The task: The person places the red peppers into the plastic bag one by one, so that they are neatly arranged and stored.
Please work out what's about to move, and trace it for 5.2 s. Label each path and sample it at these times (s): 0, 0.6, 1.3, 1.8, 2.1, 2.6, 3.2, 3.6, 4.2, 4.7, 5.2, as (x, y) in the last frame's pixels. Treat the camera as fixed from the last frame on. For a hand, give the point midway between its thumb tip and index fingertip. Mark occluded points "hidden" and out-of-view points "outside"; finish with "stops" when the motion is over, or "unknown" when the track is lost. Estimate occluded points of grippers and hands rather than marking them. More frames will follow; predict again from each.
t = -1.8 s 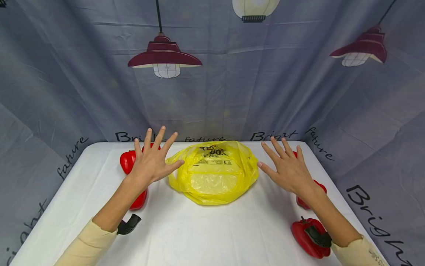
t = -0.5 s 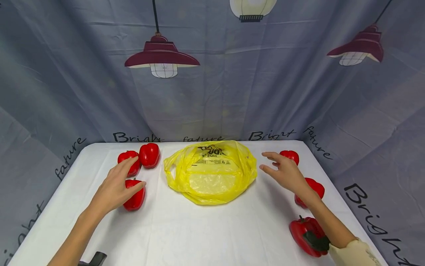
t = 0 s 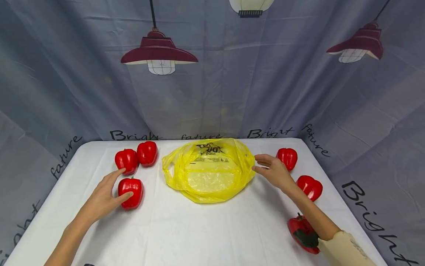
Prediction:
red bell pepper: (131, 193) (131, 193) (133, 193) (137, 190) (152, 183) (181, 170) (206, 159) (215, 155) (223, 154) stops
left hand: (134, 183) (132, 185) (132, 187) (138, 185) (152, 178) (181, 165) (207, 153) (217, 150) (226, 149) stops
right hand: (259, 162) (256, 166) (256, 167) (252, 172) (251, 172) stops

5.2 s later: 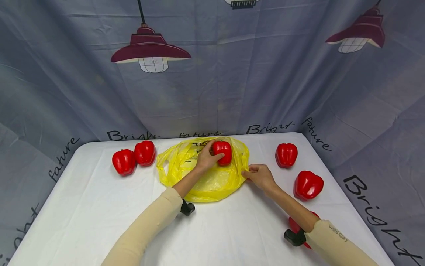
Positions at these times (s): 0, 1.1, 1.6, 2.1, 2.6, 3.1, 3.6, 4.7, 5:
left hand: (225, 147) (209, 146) (179, 138) (148, 136) (124, 139) (116, 150) (118, 154) (121, 156) (115, 153)

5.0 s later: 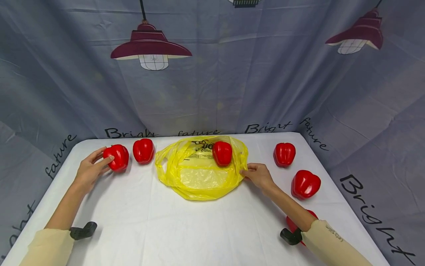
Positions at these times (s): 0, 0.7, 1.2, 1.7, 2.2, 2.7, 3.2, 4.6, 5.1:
red bell pepper: (117, 157) (140, 152) (170, 157) (182, 157) (194, 157) (200, 155) (201, 154) stops
left hand: (114, 151) (140, 145) (171, 151) (184, 151) (195, 151) (202, 149) (203, 147) (203, 147) (193, 144)

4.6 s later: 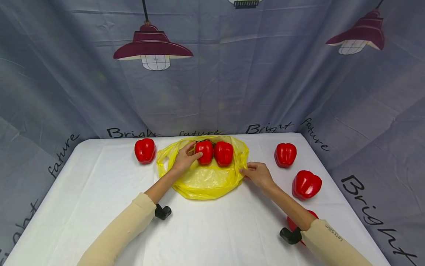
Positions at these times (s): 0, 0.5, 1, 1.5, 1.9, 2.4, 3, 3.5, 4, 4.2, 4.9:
red bell pepper: (145, 150) (145, 150) (145, 150) (145, 150) (145, 150) (145, 150) (145, 151) (145, 150) (151, 142) (155, 139) (167, 137)
left hand: (204, 147) (194, 144) (168, 136) (145, 135) (141, 140) (144, 143) (145, 144) (145, 143) (150, 136) (153, 133) (167, 131)

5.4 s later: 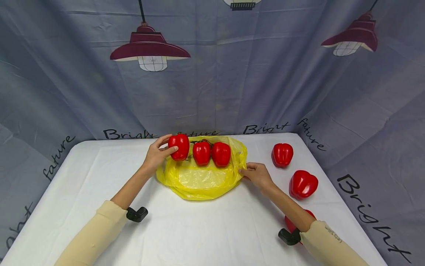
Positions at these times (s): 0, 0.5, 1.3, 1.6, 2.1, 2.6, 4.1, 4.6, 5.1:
left hand: (179, 141) (183, 145) (184, 147) (184, 147) (170, 148) (159, 162) (168, 172) stops
right hand: (245, 169) (244, 168) (244, 168) (244, 169) (245, 169) (244, 169) (267, 170) (300, 187) (317, 213)

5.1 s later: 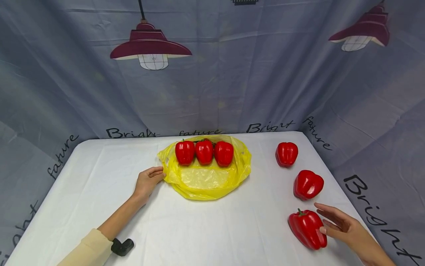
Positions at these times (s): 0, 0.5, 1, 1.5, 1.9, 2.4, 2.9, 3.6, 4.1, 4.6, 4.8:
red bell pepper: (307, 229) (307, 229) (308, 228) (289, 211) (271, 193) (245, 177) (221, 169) (199, 169) (191, 174) (187, 175) (186, 175)
right hand: (322, 215) (319, 218) (319, 218) (301, 201) (284, 184) (258, 171) (233, 162) (210, 162) (200, 168) (195, 169) (195, 169)

